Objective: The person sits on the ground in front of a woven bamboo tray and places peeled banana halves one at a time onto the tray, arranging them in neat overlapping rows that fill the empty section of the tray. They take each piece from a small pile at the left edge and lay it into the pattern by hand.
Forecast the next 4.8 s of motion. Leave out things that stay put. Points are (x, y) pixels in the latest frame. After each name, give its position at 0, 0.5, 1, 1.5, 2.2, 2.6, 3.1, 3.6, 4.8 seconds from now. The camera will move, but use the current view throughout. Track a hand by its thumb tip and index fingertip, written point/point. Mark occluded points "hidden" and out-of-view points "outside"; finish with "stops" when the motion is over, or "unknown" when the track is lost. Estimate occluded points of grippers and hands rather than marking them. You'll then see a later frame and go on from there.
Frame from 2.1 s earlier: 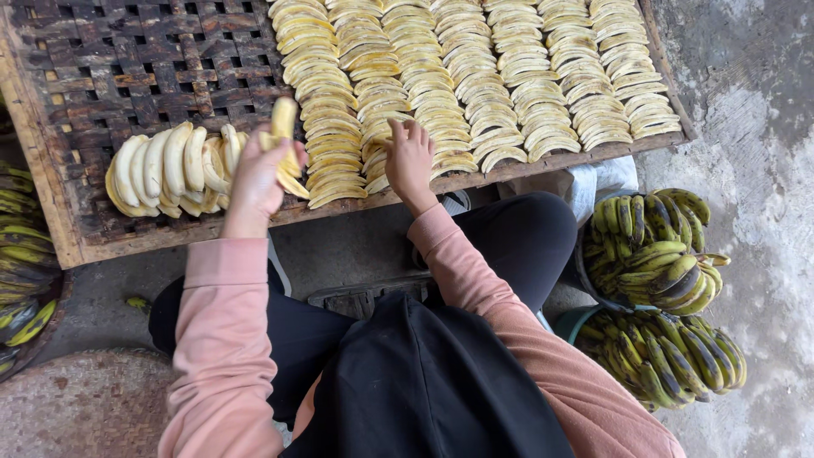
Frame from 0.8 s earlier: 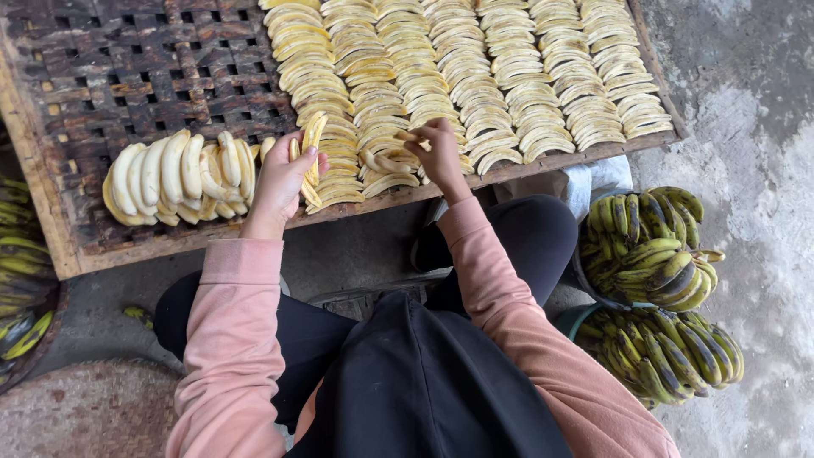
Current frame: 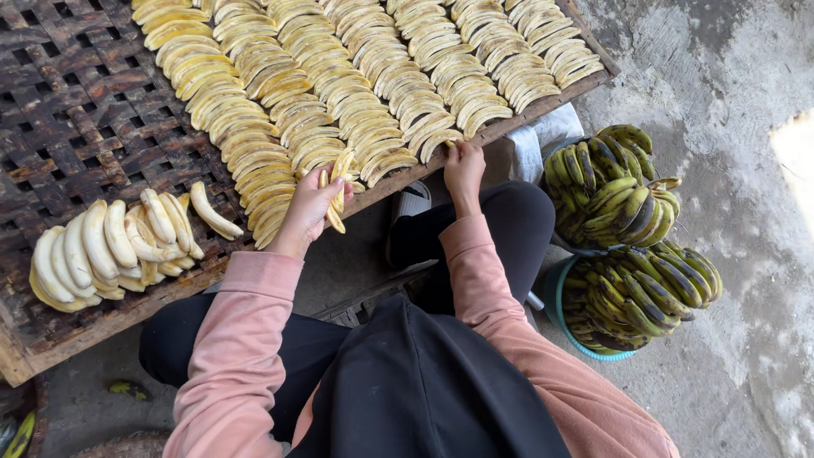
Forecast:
bunch of banana slices: (337, 188) (339, 192) (320, 179) (286, 170) (280, 181) (281, 184) (231, 218) (120, 234) (14, 301)
curved peeled banana: (211, 214) (211, 214) (211, 214) (211, 214) (211, 214) (211, 214) (211, 214) (200, 194) (222, 173)
handful of peeled bananas: (161, 221) (161, 221) (161, 221) (161, 221) (161, 221) (161, 221) (161, 221) (161, 221) (172, 207)
thin banana slice: (450, 144) (441, 147) (406, 153) hidden hidden hidden hidden hidden hidden
left hand: (341, 178)/(341, 164) (342, 183)/(343, 170) (323, 171)/(326, 159) (288, 161)/(289, 147) (279, 173)/(280, 159) (280, 174)/(282, 162) (241, 211)/(241, 195) (118, 224)/(106, 204) (0, 293)/outside
right hand: (453, 146)/(458, 142) (437, 156)/(436, 154) (403, 153)/(408, 145) (340, 162)/(338, 158) (492, 119)/(498, 114) (495, 118)/(504, 115) (262, 186)/(245, 173) (221, 209)/(211, 173) (169, 184)/(187, 199)

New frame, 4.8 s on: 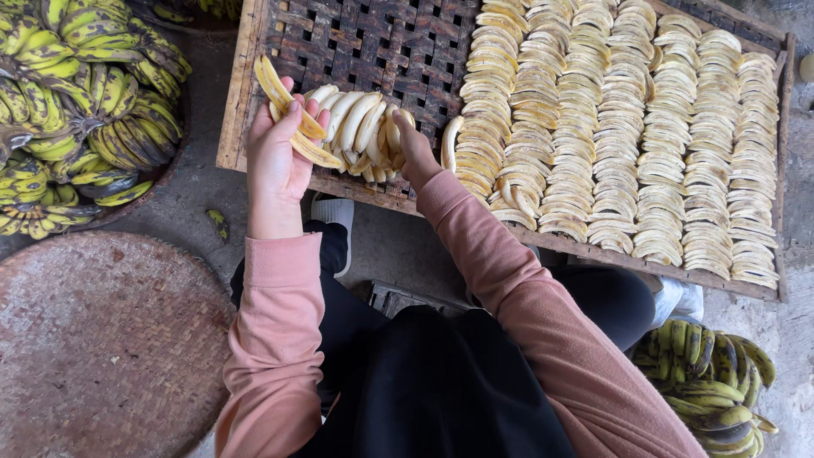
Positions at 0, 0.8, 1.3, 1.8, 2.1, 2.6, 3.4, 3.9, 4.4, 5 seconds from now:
bunch of banana slices: (293, 114) (293, 117) (300, 113) (344, 119) (346, 115) (398, 143) (395, 153) hidden hidden hidden
curved peeled banana: (449, 141) (449, 141) (438, 146) (427, 151) (400, 132) hidden hidden hidden (389, 91) (422, 138)
handful of peeled bananas: (396, 131) (385, 96) (367, 53) (376, 52) stops
left hand: (296, 104)/(289, 80) (296, 108)/(291, 83) (304, 103)/(298, 78) (348, 107)/(348, 89) (352, 104)/(351, 87) (392, 153)/(392, 140) (383, 115)/(394, 110) (393, 137)/(396, 127) (399, 102)/(392, 94) (419, 151)/(406, 118)
right hand: (398, 112)/(389, 130) (384, 75)/(371, 88) (376, 24)/(376, 32) (440, 150)/(429, 138) (406, 138)/(406, 126) (417, 191)/(418, 183) (416, 161)/(414, 153) (424, 157)/(425, 148) (402, 163)/(404, 155) (426, 136)/(426, 129)

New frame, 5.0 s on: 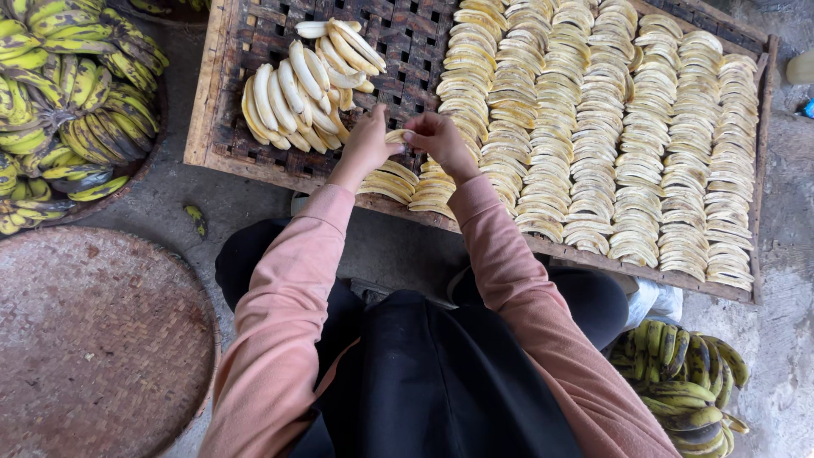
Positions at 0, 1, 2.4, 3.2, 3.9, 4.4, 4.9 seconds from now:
sliced peeled banana: hidden (361, 37) (386, 83) (388, 84) (375, 70) (373, 66) (384, 72)
thin banana slice: hidden hidden hidden hidden (417, 109) (418, 135) (416, 137)
left hand: (397, 148)/(384, 115) (331, 51)/(328, 30) (394, 94)/(391, 85) (392, 82)/(394, 77) (385, 78)/(384, 72) (380, 73)/(382, 64) (390, 77)/(393, 72)
right hand: (404, 134)/(404, 126) (360, 65)/(373, 15) (414, 111)/(407, 100) (406, 143)/(405, 135) (423, 92)/(430, 81) (428, 126)/(431, 117) (421, 148)/(439, 135)

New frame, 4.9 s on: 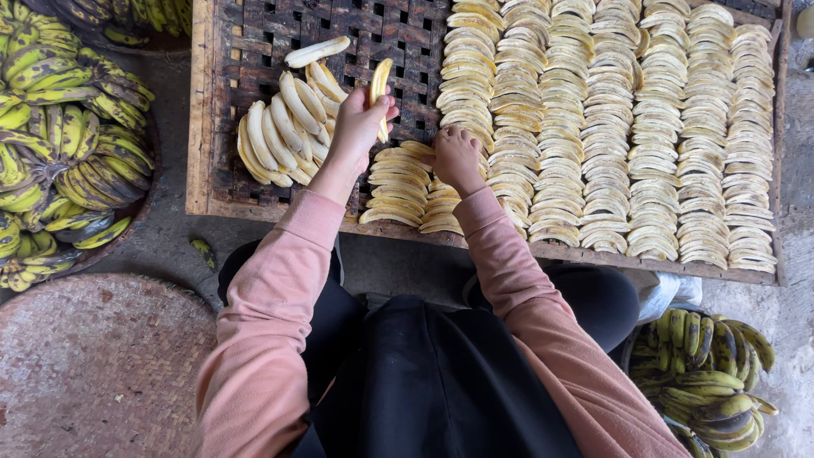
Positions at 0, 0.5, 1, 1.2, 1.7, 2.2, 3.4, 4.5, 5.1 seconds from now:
sliced peeled banana: (380, 92) (388, 96) (398, 124) hidden hidden hidden hidden hidden hidden
pale peeled banana: (317, 52) (317, 52) (317, 52) (317, 52) (301, 57) (340, 47) (359, 83) hidden hidden
sliced peeled banana: hidden hidden hidden hidden hidden hidden hidden (338, 85) (359, 78)
left hand: (386, 97)/(389, 89) (392, 106)/(396, 97) (374, 80)/(355, 53) (331, 61)/(316, 33) (255, 38)/(239, 15) (355, 65)/(356, 61) (337, 63)/(330, 52) (288, 48)/(281, 39) (343, 54)/(357, 60)
right hand: (424, 159)/(441, 143) (412, 139)/(410, 132) (419, 120)/(415, 113) (425, 129)/(423, 123) (316, 58)/(292, 39) (355, 67)/(351, 56) (419, 110)/(418, 89) (344, 109)/(333, 61) (367, 89)/(352, 54)

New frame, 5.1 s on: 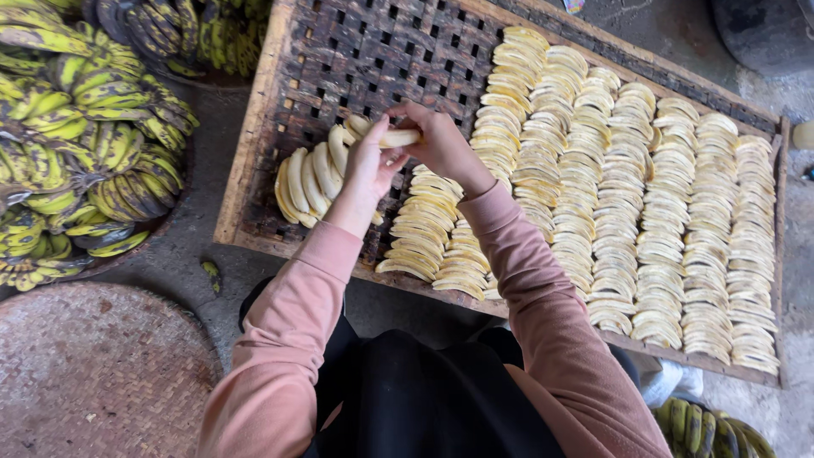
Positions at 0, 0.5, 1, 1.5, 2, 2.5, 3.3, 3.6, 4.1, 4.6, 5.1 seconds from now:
sliced peeled banana: (396, 137) (386, 147) (395, 135) (383, 129) (394, 137) (408, 142) (418, 130) (430, 123) (441, 128) (441, 128) hidden
thin banana slice: hidden (432, 126) (434, 160) hidden hidden hidden hidden hidden hidden hidden hidden
left hand: (384, 115)/(395, 121) (392, 128)/(387, 119) (407, 138)/(390, 107) (394, 116)/(390, 110) (373, 112)/(385, 110) (397, 128)/(399, 129) (414, 137)/(377, 92) (385, 108)/(345, 77) (379, 102)/(348, 75) (375, 104)/(352, 82) (386, 131)/(389, 137)
right hand: (402, 149)/(394, 118) (449, 119)/(439, 123) (444, 151)/(444, 145) (416, 148)/(414, 137) (445, 151)/(449, 145) (418, 128)/(411, 122) (427, 130)/(418, 118) (443, 112)/(444, 108) (380, 164)/(383, 133) (383, 153)/(386, 136) (395, 139)/(386, 135)

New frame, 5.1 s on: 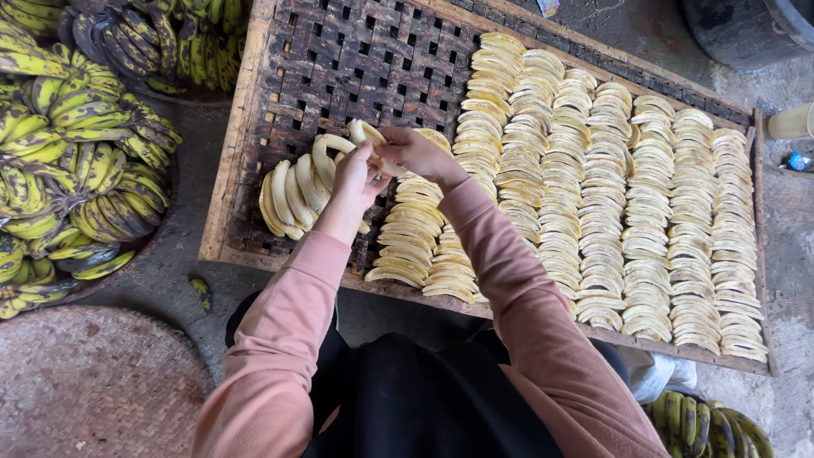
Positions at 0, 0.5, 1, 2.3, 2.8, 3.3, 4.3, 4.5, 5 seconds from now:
sliced peeled banana: (370, 140) (366, 129) (387, 122) hidden hidden hidden hidden hidden hidden
curved peeled banana: (324, 153) (324, 153) (324, 153) (324, 153) (324, 153) (337, 136) (363, 102) (355, 82) (383, 99)
thin banana slice: hidden hidden hidden hidden hidden hidden (383, 110) (408, 91) (418, 101)
left hand: (369, 140)/(373, 146) (376, 120)/(373, 105) (398, 121)/(406, 104) (367, 120)/(350, 104) (368, 122)/(350, 106) (358, 115)/(343, 101) (360, 121)/(354, 114) (354, 109)/(352, 96) (389, 138)/(385, 99)
right hand: (377, 147)/(368, 144) (424, 113)/(426, 107) (401, 141)/(381, 125) (398, 130)/(397, 124) (403, 126)/(407, 115) (437, 111)/(434, 106) (389, 97)/(388, 87) (420, 81)/(418, 73) (434, 84)/(408, 96)

